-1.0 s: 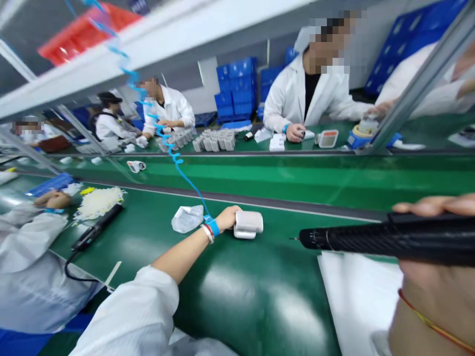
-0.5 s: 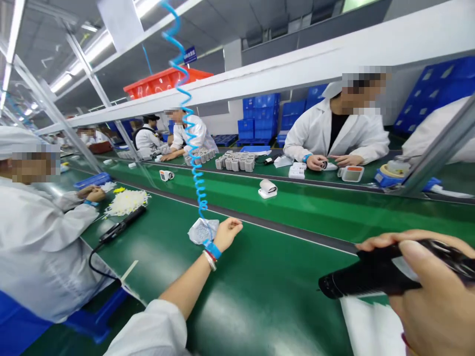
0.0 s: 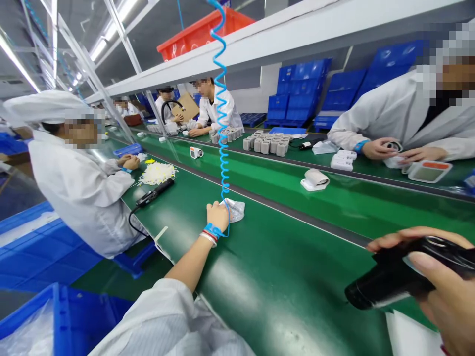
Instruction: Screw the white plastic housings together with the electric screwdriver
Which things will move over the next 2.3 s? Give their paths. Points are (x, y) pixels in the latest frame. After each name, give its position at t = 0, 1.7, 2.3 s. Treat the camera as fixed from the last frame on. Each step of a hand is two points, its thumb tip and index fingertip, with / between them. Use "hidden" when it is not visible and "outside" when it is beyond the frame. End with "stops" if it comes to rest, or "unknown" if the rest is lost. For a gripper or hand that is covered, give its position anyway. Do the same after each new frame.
black electric screwdriver: (416, 270) hidden outside
left hand: (232, 215)/(229, 215) (317, 271)/(318, 274) (316, 271)/(317, 273)

